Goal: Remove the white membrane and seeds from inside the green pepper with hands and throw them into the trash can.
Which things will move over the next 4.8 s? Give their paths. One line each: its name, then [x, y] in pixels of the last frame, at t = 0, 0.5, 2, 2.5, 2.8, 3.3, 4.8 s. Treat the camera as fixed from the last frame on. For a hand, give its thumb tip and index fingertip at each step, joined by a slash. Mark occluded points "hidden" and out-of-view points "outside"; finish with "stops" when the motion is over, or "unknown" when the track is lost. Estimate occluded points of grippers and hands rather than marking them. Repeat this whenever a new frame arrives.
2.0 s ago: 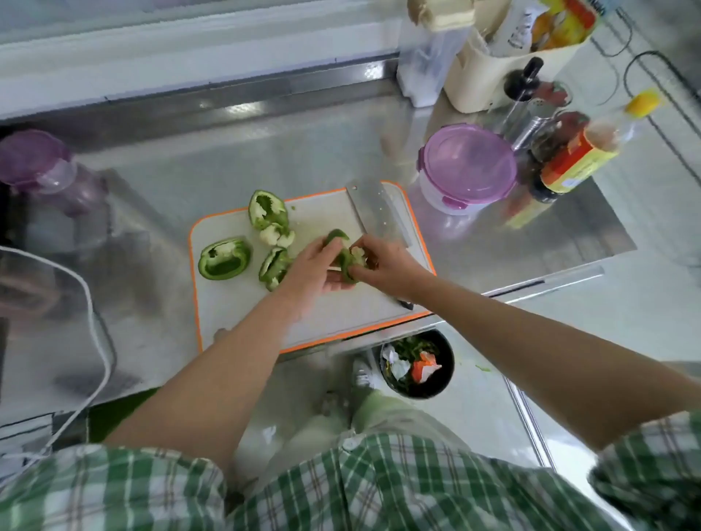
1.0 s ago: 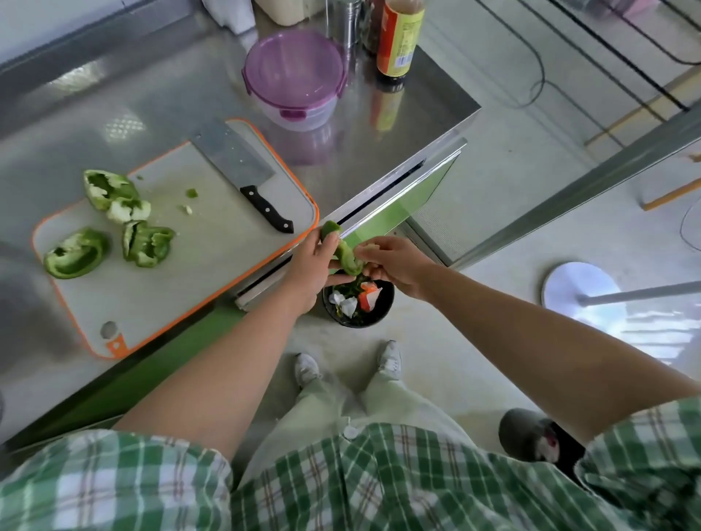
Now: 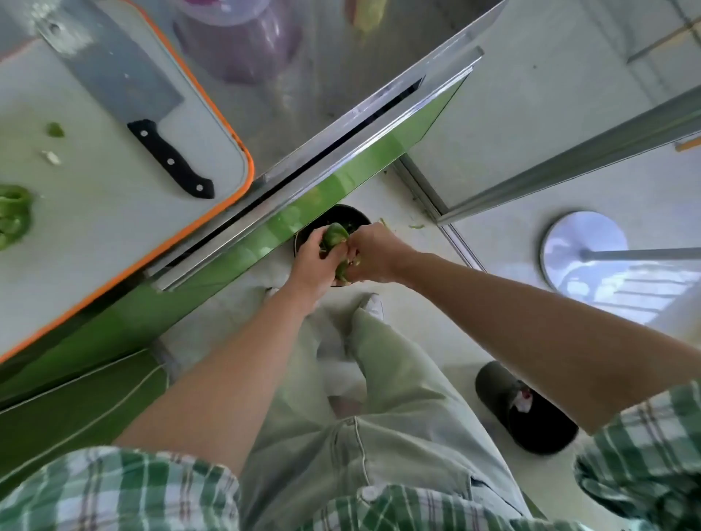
green pepper piece: [336, 245] [320, 240] [318, 246] [323, 253] [326, 242] stops
left hand: [342, 246]/[342, 235] [323, 242]/[322, 231] [314, 235]/[312, 232] [312, 238]/[337, 257] [328, 238]/[335, 246] [320, 245]/[323, 248] [325, 241]/[324, 248]
right hand: [344, 272]/[359, 265] [336, 260]/[332, 262] [352, 232]/[342, 232] [329, 252]/[317, 234] [337, 240]/[336, 235] [343, 225]/[342, 233] [339, 255]/[343, 256]

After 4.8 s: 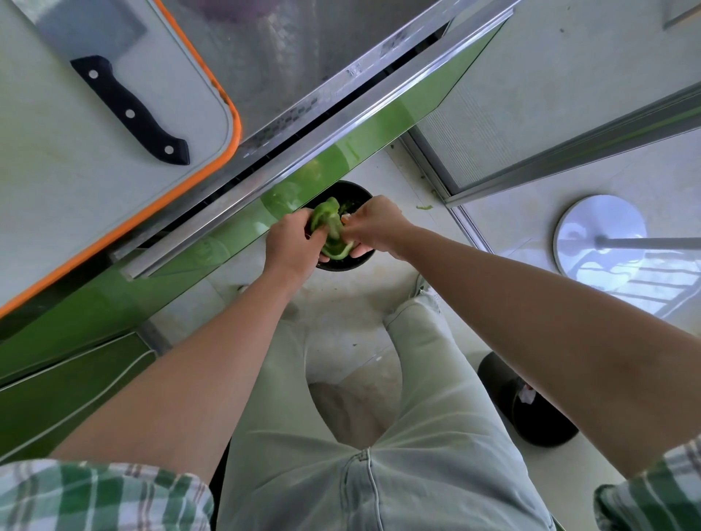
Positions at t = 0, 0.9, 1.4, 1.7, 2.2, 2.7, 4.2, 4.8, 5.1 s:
green pepper piece: [332, 229] [330, 230] [338, 229] [339, 230] [332, 233] [336, 231] [81, 182] [147, 131] [306, 161]
cleaver with black handle: [96, 53] [96, 53] [96, 53] [96, 53] [96, 53] [96, 53] [96, 53] outside [338, 66]
left hand: [328, 222]/[326, 231] [326, 231]/[332, 232] [336, 238]/[337, 239] [338, 232]/[331, 239] [335, 242]/[334, 239] [338, 241]/[339, 233] [82, 188]/[94, 185] [147, 132]/[139, 144] [299, 166]/[297, 162]
right hand: [343, 239]/[349, 240] [357, 218]/[360, 230] [335, 212]/[341, 221] [340, 210]/[353, 221] [354, 207]/[346, 222] [342, 212]/[342, 219] [107, 135]/[136, 82] [183, 74]/[212, 64] [386, 141]/[392, 144]

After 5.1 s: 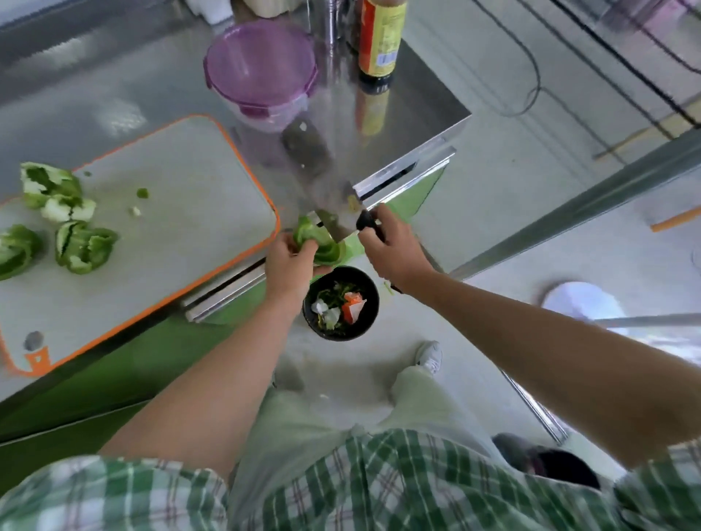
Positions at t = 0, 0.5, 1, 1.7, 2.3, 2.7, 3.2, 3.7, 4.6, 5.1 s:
green pepper piece: [318, 241] [344, 269] [348, 275] [351, 266] [353, 264] [355, 264] [365, 271] [356, 280] stops
cleaver with black handle: [337, 193] [367, 254] [362, 258] [359, 273] [358, 266] [355, 263] [361, 275] [353, 268] [386, 286] [386, 289]
left hand: [313, 243]/[312, 241] [352, 280]/[344, 275] [344, 268]/[348, 275] [345, 265]/[344, 269] [341, 253]/[346, 259] [349, 258]/[345, 266] [359, 269]/[356, 276] [346, 266]/[345, 279] [339, 270]/[345, 279] [340, 271]/[346, 281]
right hand: [362, 229]/[366, 230] [390, 286]/[390, 289] [385, 282]/[376, 273] [378, 291]/[365, 269] [385, 290]/[372, 265] [384, 295]/[372, 271] [382, 293]/[371, 272] [375, 296]/[366, 277] [399, 291]/[401, 310] [397, 298]/[401, 309]

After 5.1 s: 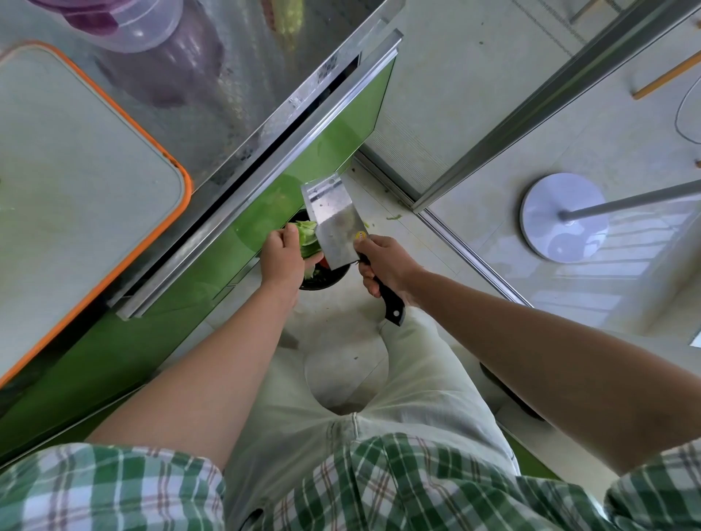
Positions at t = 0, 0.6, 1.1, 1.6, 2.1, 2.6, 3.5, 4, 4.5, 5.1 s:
green pepper piece: [308, 237] [318, 250] [315, 250] [298, 241] [282, 240] [283, 229] [79, 259] [163, 203] [297, 218] [285, 231]
cleaver with black handle: [345, 235] [353, 242] [356, 235] [359, 223] [346, 252] [341, 200] [69, 176] [84, 182] stops
left hand: [288, 225]/[300, 234] [301, 232]/[310, 245] [294, 230]/[299, 244] [275, 225]/[282, 240] [261, 230]/[269, 242] [255, 215]/[271, 231] [16, 255]/[45, 280] [87, 190]/[114, 218] [279, 209]/[276, 224] [266, 220]/[266, 235]
right hand: [359, 243]/[366, 257] [366, 246]/[365, 258] [370, 237]/[376, 256] [372, 229]/[374, 249] [374, 255]/[379, 265] [378, 209]/[391, 235] [115, 195]/[119, 170] [175, 213]/[184, 190] [323, 221]/[306, 218] [318, 211]/[317, 213]

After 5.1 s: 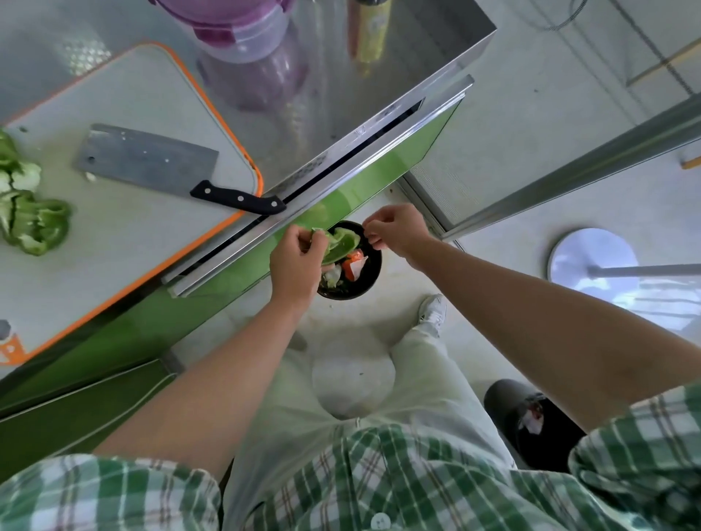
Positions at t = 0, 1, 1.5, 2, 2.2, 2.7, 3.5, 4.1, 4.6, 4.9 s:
green pepper piece: [338, 243] [336, 244] [333, 243] [343, 247] [341, 247] [351, 245] [328, 251] [318, 252] [319, 254] [324, 254]
left hand: [323, 230]/[321, 244] [316, 231]/[316, 241] [312, 238]/[320, 239] [323, 225]/[323, 248] [319, 227]/[322, 248] [319, 245]/[317, 239] [321, 239]/[321, 257] [308, 244]/[314, 257] [313, 256]/[321, 260] [321, 261]/[325, 258]
right hand: [368, 229]/[366, 230] [350, 226]/[350, 230] [338, 242]/[342, 232] [354, 246]/[347, 237] [369, 252]/[351, 240] [360, 246]/[356, 238] [346, 234]/[346, 232] [326, 236]/[328, 228] [313, 237]/[323, 231] [336, 242]/[329, 232]

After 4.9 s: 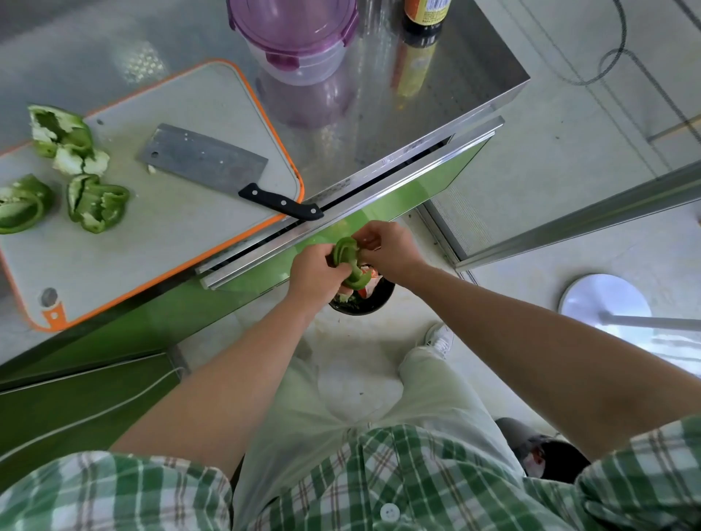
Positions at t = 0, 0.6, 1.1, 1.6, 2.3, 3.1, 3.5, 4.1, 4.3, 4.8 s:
green pepper piece: [350, 263] [334, 252] [273, 247] [180, 224] [196, 175] stops
green pepper piece: [98, 204] [98, 204] [98, 204] [98, 204] [113, 191] [146, 211] [186, 190] [347, 259] [350, 267] [343, 269]
cleaver with black handle: [225, 172] [225, 172] [225, 172] [214, 167] [219, 132] stops
left hand: [347, 269]/[351, 267] [336, 260]/[339, 245] [271, 258]/[272, 236] [179, 229]/[167, 221] [103, 189]/[94, 177] [130, 217]/[119, 219] [170, 200]/[158, 186] [351, 253]/[346, 252] [353, 258]/[348, 259] [340, 261]/[340, 259]
right hand: [362, 253]/[357, 243] [368, 240]/[361, 232] [335, 215]/[321, 216] [263, 203]/[262, 175] [255, 178]/[258, 152] [247, 180]/[251, 152] [171, 201]/[190, 168] [360, 253]/[358, 244] [364, 259]/[361, 259] [373, 248]/[369, 249]

